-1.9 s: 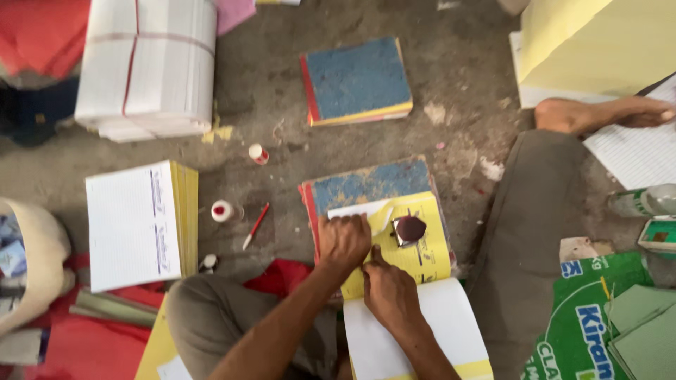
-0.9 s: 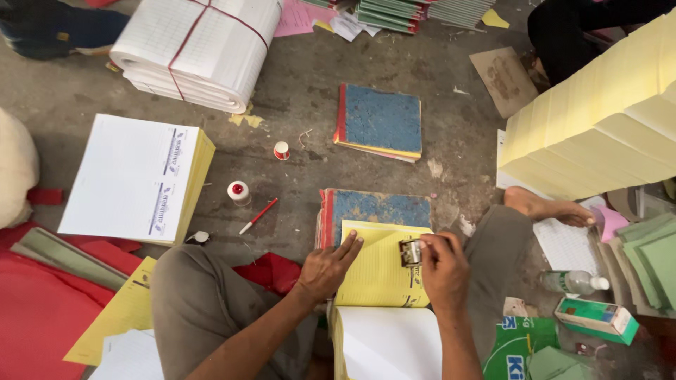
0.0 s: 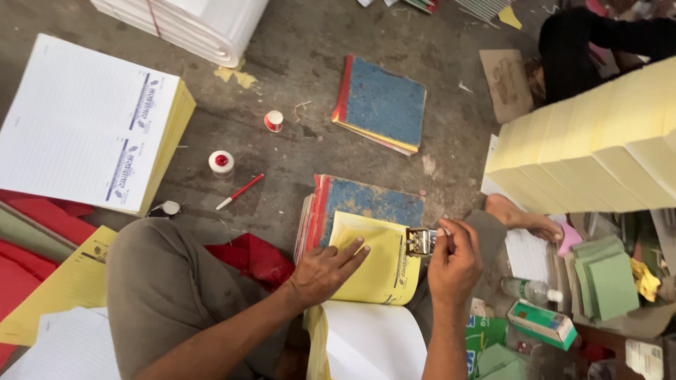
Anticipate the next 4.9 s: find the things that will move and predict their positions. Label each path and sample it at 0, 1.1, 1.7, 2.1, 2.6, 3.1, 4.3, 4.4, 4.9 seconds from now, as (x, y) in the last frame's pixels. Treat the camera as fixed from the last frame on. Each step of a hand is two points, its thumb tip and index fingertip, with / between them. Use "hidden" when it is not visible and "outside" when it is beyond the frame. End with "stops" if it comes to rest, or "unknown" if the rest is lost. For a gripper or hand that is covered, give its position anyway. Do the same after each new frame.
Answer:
metal numbering stamp with dark knob: (425, 243) (411, 244) (425, 238) (417, 236) (423, 237) (426, 235) (407, 245) (416, 240) (421, 239)
left hand: (342, 267)/(363, 246) (343, 255)/(356, 236) (363, 316)/(379, 295) (341, 260)/(356, 246) (344, 251)/(353, 231) (364, 306)/(379, 283) (343, 258)/(355, 234) (338, 254)/(355, 236) (341, 253)/(357, 240)
right hand: (441, 228)/(443, 218) (425, 233)/(426, 220) (444, 227)/(446, 214) (429, 231)/(430, 219) (440, 230)/(441, 218) (445, 225)/(448, 212) (421, 229)/(421, 218) (430, 232)/(430, 221) (438, 235)/(437, 221)

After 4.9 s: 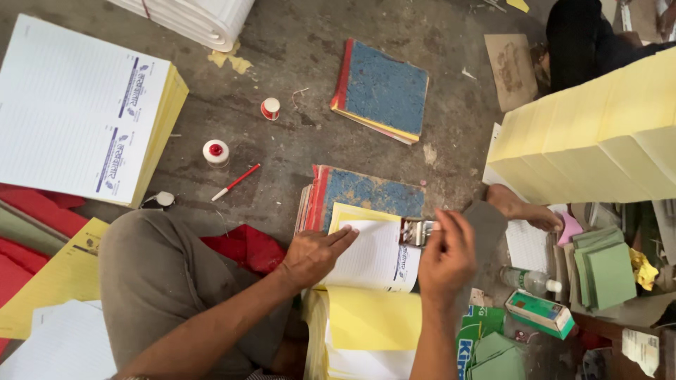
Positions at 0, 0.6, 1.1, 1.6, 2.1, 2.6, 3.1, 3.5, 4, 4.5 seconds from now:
metal numbering stamp with dark knob: (419, 232) (419, 227) (418, 226) (412, 225) (413, 230) (421, 235) (413, 240) (423, 229) (409, 245) (411, 239)
left hand: (337, 245)/(354, 232) (353, 277)/(373, 262) (357, 290)/(374, 272) (360, 291)/(379, 271) (366, 300)/(381, 284) (333, 248)/(352, 229) (348, 247)/(354, 228) (343, 260)/(361, 249) (340, 247)/(355, 230) (338, 243)/(355, 226)
right hand: (436, 229)/(436, 215) (440, 224)/(439, 211) (439, 224)/(438, 212) (435, 222)/(435, 209) (435, 223)/(435, 210) (448, 225)/(448, 212) (429, 227)/(429, 213) (445, 220)/(445, 208) (421, 230)/(421, 217) (428, 228)/(426, 214)

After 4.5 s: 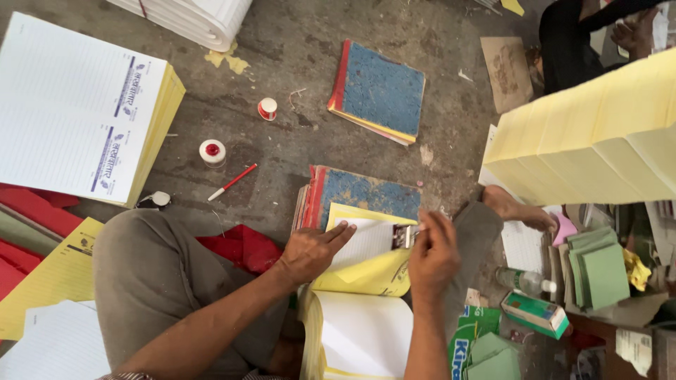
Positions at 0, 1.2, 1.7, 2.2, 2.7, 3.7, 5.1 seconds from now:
left hand: (335, 242)/(352, 224) (363, 294)/(379, 275) (354, 279)/(366, 256) (356, 285)/(367, 264) (348, 257)/(356, 235) (335, 254)/(354, 236) (356, 304)/(372, 283)
right hand: (424, 226)/(422, 212) (432, 224)/(432, 210) (425, 225)/(424, 209) (424, 224)/(423, 208) (418, 223)/(418, 208) (438, 217)/(439, 206) (439, 220)/(440, 206)

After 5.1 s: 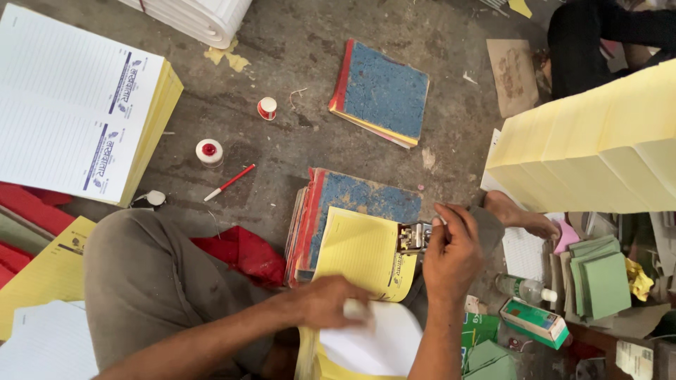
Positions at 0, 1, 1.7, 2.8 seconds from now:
metal numbering stamp with dark knob: (417, 236) (407, 227) (400, 242) (412, 234)
left hand: (351, 308)/(368, 287) (351, 313)/(373, 288) (331, 244)/(348, 226) (339, 251)/(351, 240)
right hand: (437, 225)/(438, 211) (431, 223)/(430, 210) (416, 230)/(412, 216) (431, 230)/(432, 215)

